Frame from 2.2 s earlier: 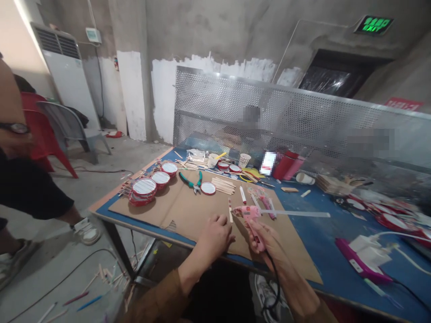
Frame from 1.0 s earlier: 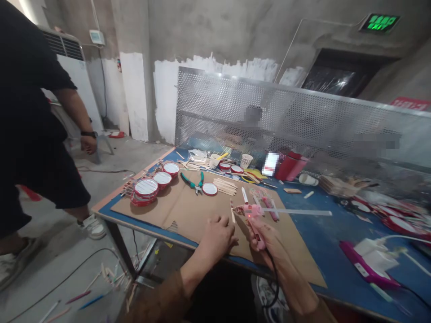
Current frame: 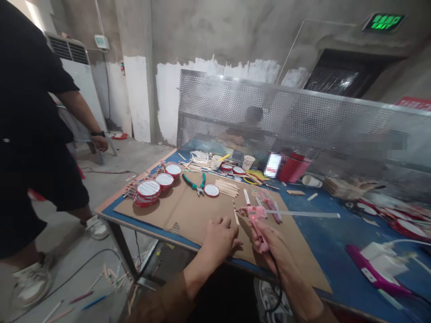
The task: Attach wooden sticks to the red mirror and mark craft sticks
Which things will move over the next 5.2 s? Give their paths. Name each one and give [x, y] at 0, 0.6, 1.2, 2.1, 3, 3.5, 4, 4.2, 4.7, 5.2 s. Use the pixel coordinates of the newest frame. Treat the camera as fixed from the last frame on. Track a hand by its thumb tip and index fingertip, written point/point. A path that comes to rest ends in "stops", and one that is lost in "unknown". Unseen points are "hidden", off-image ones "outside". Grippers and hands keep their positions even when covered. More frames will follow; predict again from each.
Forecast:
pink hot glue gun: [254, 220] [257, 220] [258, 224] [264, 234] [316, 225] [316, 233] [319, 240] stops
round red-rimmed mirror: [211, 190] [211, 190] [211, 190] [211, 190] [211, 190] [211, 190] [211, 190] [211, 190] [215, 188] [215, 209]
left hand: [240, 246]/[235, 231] [246, 249]/[237, 233] [247, 250]/[237, 233] [246, 250]/[237, 232] [239, 241]/[231, 239] [226, 216]/[226, 225] [215, 203]/[216, 217] [208, 200]/[210, 214] [204, 196]/[204, 206] [212, 202]/[208, 207]

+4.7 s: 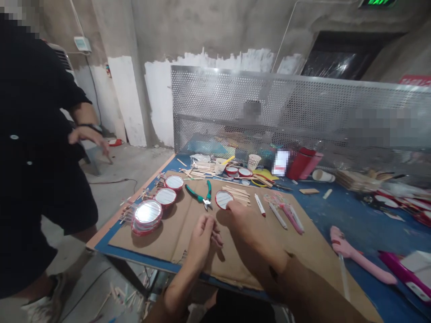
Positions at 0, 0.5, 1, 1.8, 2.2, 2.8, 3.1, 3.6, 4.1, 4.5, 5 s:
round red-rimmed mirror: [224, 200] [230, 229] [230, 231] [255, 249] [258, 248] [257, 238] stops
left hand: [214, 215]/[215, 225] [225, 223]/[220, 225] [227, 226]/[221, 227] [255, 269]/[252, 236] [261, 267]/[253, 235] [256, 249]/[250, 224] [258, 248]/[252, 225] [258, 247]/[251, 225] [257, 246]/[249, 226] [257, 248]/[249, 226] [256, 250]/[249, 226]
right hand: [232, 213]/[228, 213] [240, 245]/[237, 247] [238, 226]/[239, 232] [259, 249]/[252, 237] [257, 266]/[254, 237] [253, 245]/[253, 227] [254, 244]/[253, 227] [255, 241]/[253, 228] [254, 240]/[252, 228] [254, 241]/[252, 228] [254, 244]/[253, 231]

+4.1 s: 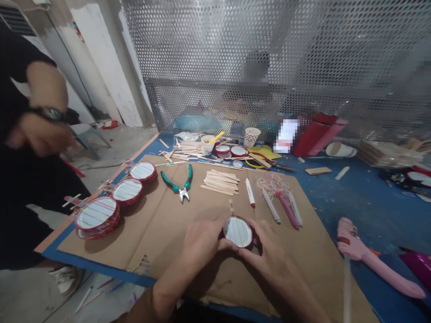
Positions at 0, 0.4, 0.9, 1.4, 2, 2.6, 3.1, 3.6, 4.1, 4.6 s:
left hand: [237, 245]/[233, 218] [237, 247]/[233, 218] [236, 249]/[233, 218] [234, 247]/[231, 219] [234, 248]/[231, 223] [237, 252]/[233, 224] [209, 222]/[208, 207] [202, 229]/[201, 238] [197, 229]/[189, 249] [175, 222]/[180, 244]
right hand: [233, 240]/[235, 223] [233, 241]/[236, 222] [235, 242]/[236, 225] [234, 244]/[234, 223] [237, 242]/[236, 225] [239, 244]/[236, 224] [258, 243]/[254, 249] [261, 232]/[259, 241] [226, 183]/[226, 186] [235, 166]/[233, 166]

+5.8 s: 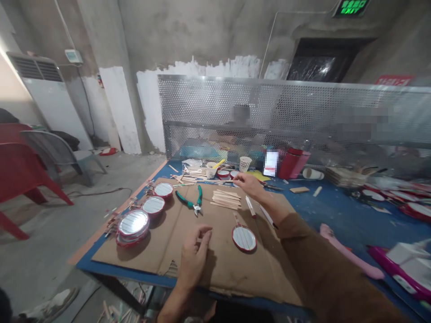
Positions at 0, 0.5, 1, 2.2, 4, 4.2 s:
thin wooden stick: [229, 181] [226, 221] hidden hidden [222, 235] [223, 235]
left hand: [207, 231]/[210, 232] [210, 234]/[214, 219] [221, 242]/[225, 244] [225, 248]/[227, 250] [223, 237]/[219, 247] [223, 236]/[219, 248]
right hand: [235, 182]/[234, 184] [240, 217]/[240, 222] [234, 181]/[233, 182] [217, 181]/[215, 181] [281, 215]/[278, 221] unknown

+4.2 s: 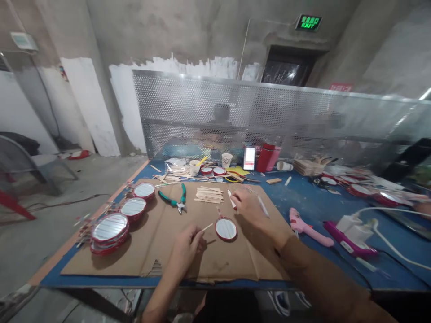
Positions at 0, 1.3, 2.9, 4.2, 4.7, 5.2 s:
green-handled cutting pliers: [176, 200] [245, 204] [297, 253] [234, 251] [233, 251] [228, 246]
thin wooden stick: [205, 228] [203, 210] [212, 216] [218, 226] [218, 227] [215, 220]
left hand: [205, 229]/[202, 241] [199, 212]/[200, 222] [207, 219]/[209, 227] [214, 228]/[216, 236] [217, 228]/[218, 237] [217, 228]/[211, 231]

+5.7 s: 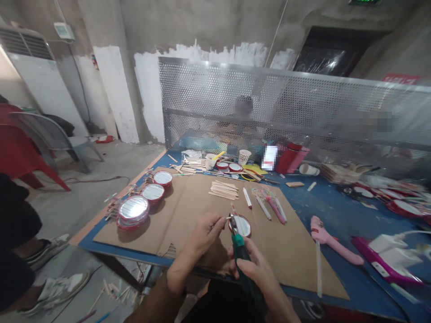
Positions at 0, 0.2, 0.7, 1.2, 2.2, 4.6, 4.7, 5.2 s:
green-handled cutting pliers: [238, 245] [239, 246] [235, 242] [221, 241] [234, 240] [293, 213] [294, 209] [281, 205]
thin wooden stick: [227, 219] [227, 220] [221, 217] [207, 215] [219, 214] [220, 220] [220, 219] [221, 211]
left hand: [227, 217]/[219, 232] [227, 218]/[218, 233] [227, 222]/[223, 222] [220, 213]/[216, 220] [216, 216]/[218, 220] [220, 221]/[223, 223] [219, 221]/[222, 222] [216, 213]/[216, 219]
right hand: [234, 256]/[231, 243] [236, 259]/[231, 243] [226, 259]/[228, 240] [211, 258]/[215, 236] [228, 270]/[227, 239] [286, 219]/[298, 210] [288, 216]/[302, 209] [289, 204]/[298, 204]

